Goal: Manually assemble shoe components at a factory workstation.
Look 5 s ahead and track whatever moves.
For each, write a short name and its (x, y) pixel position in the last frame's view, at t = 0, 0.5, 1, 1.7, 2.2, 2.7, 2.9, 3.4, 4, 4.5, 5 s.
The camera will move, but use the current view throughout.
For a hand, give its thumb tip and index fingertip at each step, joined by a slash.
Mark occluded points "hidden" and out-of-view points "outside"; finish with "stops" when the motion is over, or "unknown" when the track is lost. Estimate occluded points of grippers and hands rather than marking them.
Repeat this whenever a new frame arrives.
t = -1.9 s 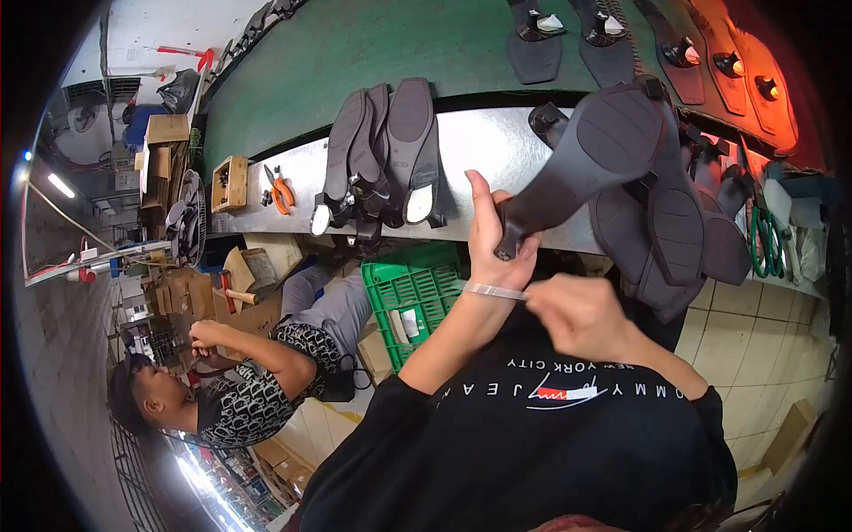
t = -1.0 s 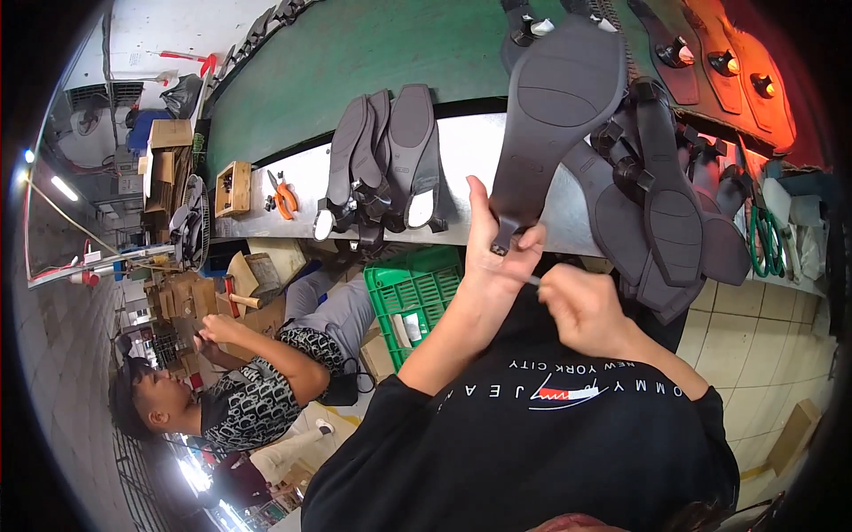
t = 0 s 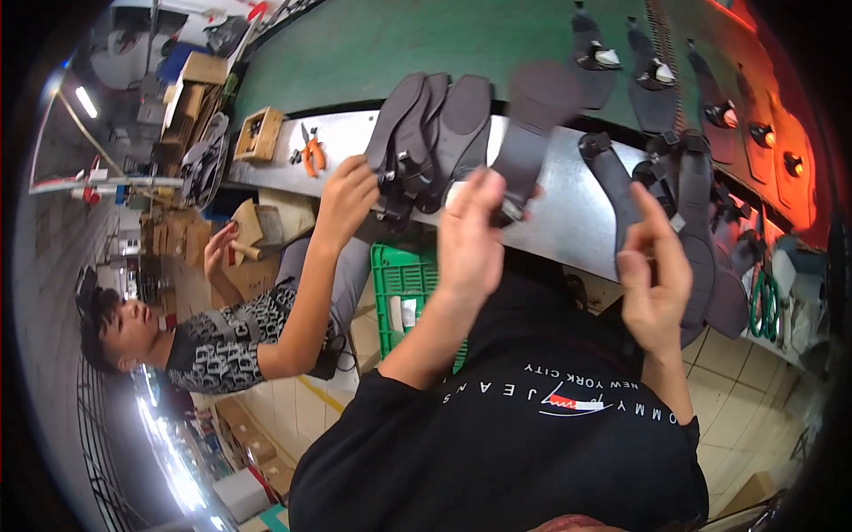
metal awl with wooden handle: (620, 210) (647, 197) (690, 216) (677, 202) (678, 208) stops
dark heeled shoe sole: (527, 144) (430, 126) stops
dark heeled shoe sole: (591, 60) (591, 60) (591, 60) (581, 52) (680, 255) (634, 266) (632, 281) (621, 277) (621, 276) (619, 286) (616, 299)
left hand: (493, 174)/(515, 167) (393, 221)/(404, 211) (575, 69)/(545, 46) (583, 61)/(577, 47) (629, 273)/(637, 248) (580, 253)/(592, 220) (579, 267)/(593, 229) (582, 273)/(597, 234) (583, 276)/(595, 237) (579, 288)/(599, 251) (563, 295)/(598, 271)
right hand: (620, 248)/(638, 191) (639, 225)/(638, 188) (695, 249)/(704, 210) (689, 224)/(688, 199) (721, 237)/(694, 192) (645, 328)/(676, 286) (644, 323)/(669, 256) (634, 319)/(649, 272) (636, 317)/(646, 269) (633, 318)/(642, 274) (626, 327)/(635, 284)

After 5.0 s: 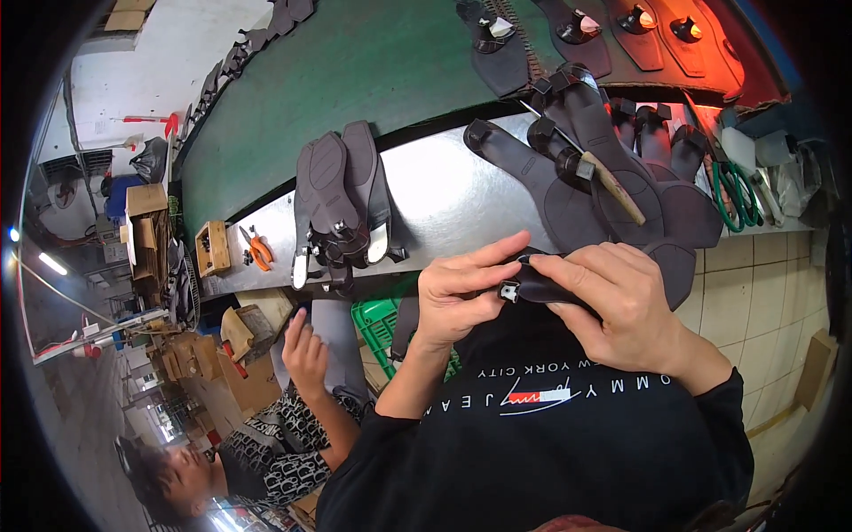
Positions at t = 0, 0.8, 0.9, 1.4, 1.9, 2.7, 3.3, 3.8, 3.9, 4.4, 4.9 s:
metal awl with wooden handle: (590, 160) (590, 160) (590, 160) (590, 160) (590, 160) (590, 160) (590, 160) (590, 160) (590, 160) (568, 137) (522, 230)
dark heeled shoe sole: (543, 282) (541, 262) (542, 261) (544, 263) (540, 267) (536, 283) (535, 279) (504, 188) (425, 146) (428, 139) (457, 148)
left hand: (497, 297)/(514, 263) (512, 271)/(524, 223) (516, 272)/(526, 224) (513, 261)/(521, 220) (508, 243)/(497, 190) (522, 267)/(539, 260) (526, 268)/(524, 263) (391, 252)/(394, 235) (387, 238)/(392, 215) (413, 205)/(424, 197) (436, 194)/(454, 190)
right hand: (566, 304)/(548, 263) (565, 281)/(556, 268) (564, 283)/(554, 273) (552, 296)/(553, 273) (565, 291)/(559, 271) (560, 282)/(572, 279) (558, 275)/(562, 265) (691, 134)/(675, 102) (621, 136)/(619, 116) (574, 141)/(587, 133) (544, 240)/(517, 188)

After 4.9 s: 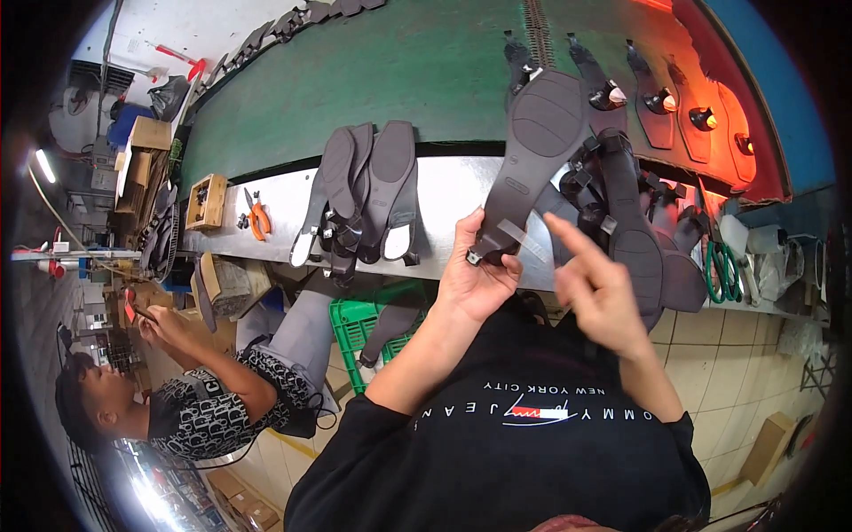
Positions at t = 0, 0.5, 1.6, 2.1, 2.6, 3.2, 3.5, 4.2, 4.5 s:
metal awl with wooden handle: (549, 261) (557, 250) (525, 291) (537, 272) (528, 294) (543, 272) (512, 277) (513, 290) (523, 276)
dark heeled shoe sole: (523, 173) (558, 192) (586, 236) (487, 163) (513, 176) (359, 197) stops
dark heeled shoe sole: (389, 327) (389, 327) (389, 327) (389, 327) (389, 327) (389, 327) (389, 327) (359, 329) (433, 336)
left hand: (474, 210)/(491, 211) (505, 222)/(517, 231) (444, 198)/(503, 234) (457, 204)/(519, 223) (462, 199)/(521, 227) (337, 249)/(315, 226) (353, 288)/(343, 276) (326, 347)/(316, 336) (403, 288)/(404, 254)
right hand: (565, 274)/(555, 223) (564, 260)/(549, 240) (533, 304)/(529, 302) (541, 283)/(548, 287) (532, 302)/(545, 307) (543, 283)/(543, 293) (518, 282)/(521, 292) (518, 297)/(520, 301) (525, 289)/(508, 265)

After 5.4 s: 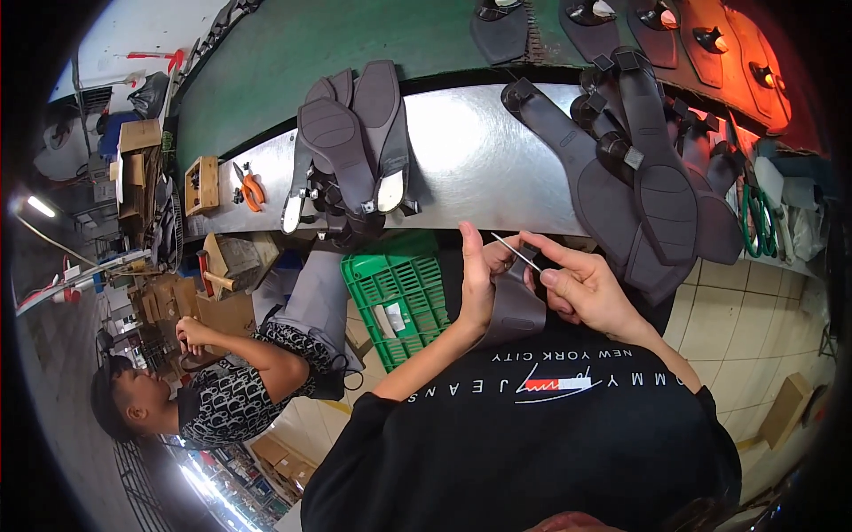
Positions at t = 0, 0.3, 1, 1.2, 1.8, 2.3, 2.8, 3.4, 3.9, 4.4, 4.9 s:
metal awl with wooden handle: (539, 270) (541, 269) (620, 196) (633, 177) (669, 188) (638, 184) (604, 205) (581, 218) (617, 153) (687, 150) (713, 194)
dark heeled shoe sole: (513, 295) (510, 294) (434, 257) (207, 119) (292, 149) (292, 149) hidden hidden hidden hidden hidden
dark heeled shoe sole: (572, 149) (572, 149) (572, 149) (572, 149) (572, 149) (509, 140) (423, 203) (512, 293) (498, 278) (303, 143) (309, 145)
left hand: (458, 219)/(539, 252) (463, 223)/(540, 264) (374, 206)/(382, 213) (189, 207)/(190, 201) (475, 126)/(434, 84) (441, 83)/(428, 62) (474, 131)/(551, 140) (497, 161)/(561, 180) (475, 143)/(490, 155) (302, 190)/(278, 183) (629, 73)/(632, 37)
right hand: (545, 276)/(525, 235) (548, 276)/(526, 241) (620, 209)/(600, 176) (637, 202)/(623, 161) (670, 198)/(657, 156) (643, 199)/(623, 164) (605, 212)/(590, 155) (583, 228)/(571, 176) (629, 180)/(606, 146) (693, 172)/(682, 131) (714, 213)/(707, 164)

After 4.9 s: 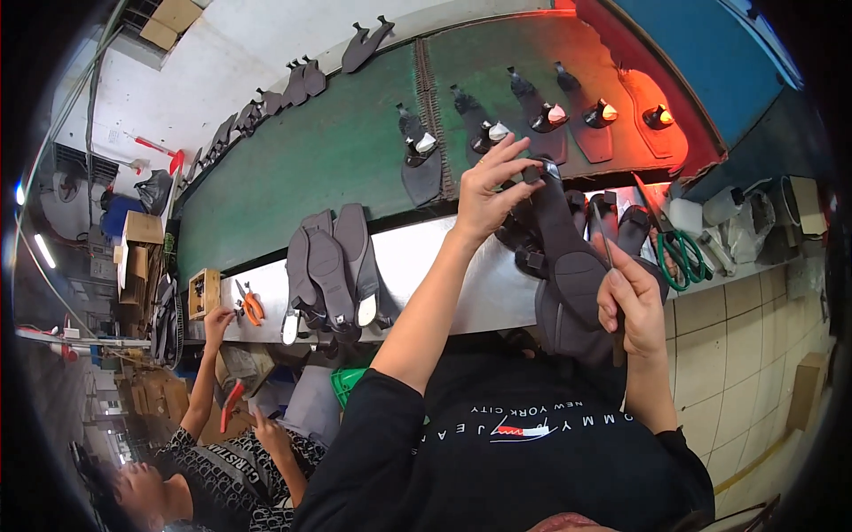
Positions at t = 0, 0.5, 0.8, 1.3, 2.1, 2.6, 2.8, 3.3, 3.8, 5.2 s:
metal awl with wooden handle: (610, 259) (551, 281) (504, 313) (503, 314) (509, 313) (512, 267) (527, 231) (526, 239) (526, 246) (481, 271)
dark heeled shoe sole: (562, 239) (419, 318) (457, 356) (493, 389) (500, 401) (482, 387) (454, 375) (230, 292) (280, 289) hidden
dark heeled shoe sole: (418, 156) (418, 156) (418, 156) (418, 156) (418, 156) (418, 156) (418, 156) (418, 156) (418, 156) (386, 146)
left hand: (532, 187)/(530, 157) (424, 216)/(483, 227) (421, 256)/(494, 267) (425, 270)/(496, 286) (445, 287)/(508, 311) (427, 272)/(480, 285) (362, 284)/(384, 276) (220, 334)/(223, 332) (274, 323)/(263, 319) (384, 147)/(370, 140)
right hand: (613, 274)/(600, 238) (554, 286)/(539, 252) (508, 318)/(501, 263) (502, 320)/(496, 275) (512, 317)/(496, 289) (513, 274)/(493, 254) (531, 249)/(510, 231) (527, 244)/(507, 229) (530, 252)/(511, 239) (480, 281)/(470, 258)

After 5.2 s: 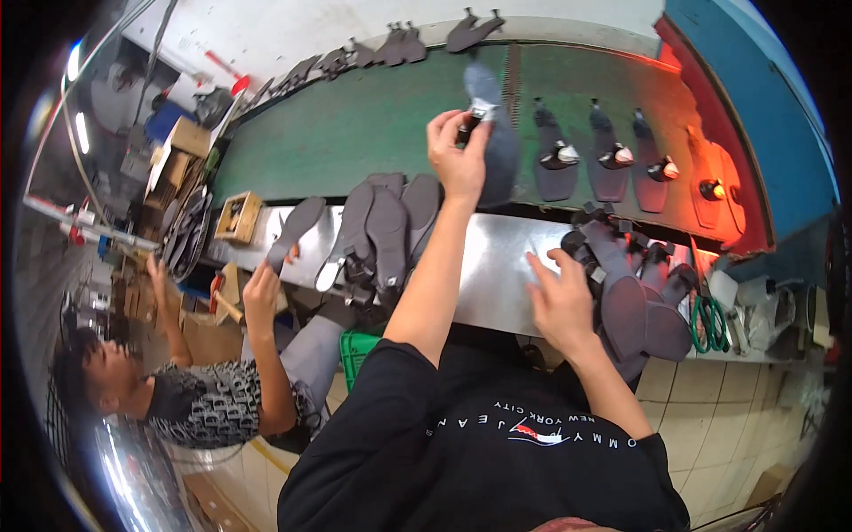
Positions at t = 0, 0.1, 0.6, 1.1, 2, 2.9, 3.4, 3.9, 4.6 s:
dark heeled shoe sole: (490, 130) (528, 166) (564, 305) (557, 314) (547, 325) (542, 325) (540, 338) stops
left hand: (489, 131)/(478, 119) (510, 172)/(502, 155) (534, 305)/(544, 289) (513, 313)/(525, 292) (512, 316)/(522, 291) (514, 325)/(521, 294) (506, 340)/(522, 313) (509, 344)/(532, 325) (519, 339)/(536, 306)
right hand: (539, 285)/(538, 260) (573, 276)/(571, 258) (595, 299)/(576, 265) (572, 351)/(597, 327) (562, 351)/(565, 314) (562, 350)/(561, 314) (556, 357)/(556, 323) (554, 360)/(550, 326) (550, 353)/(545, 342)

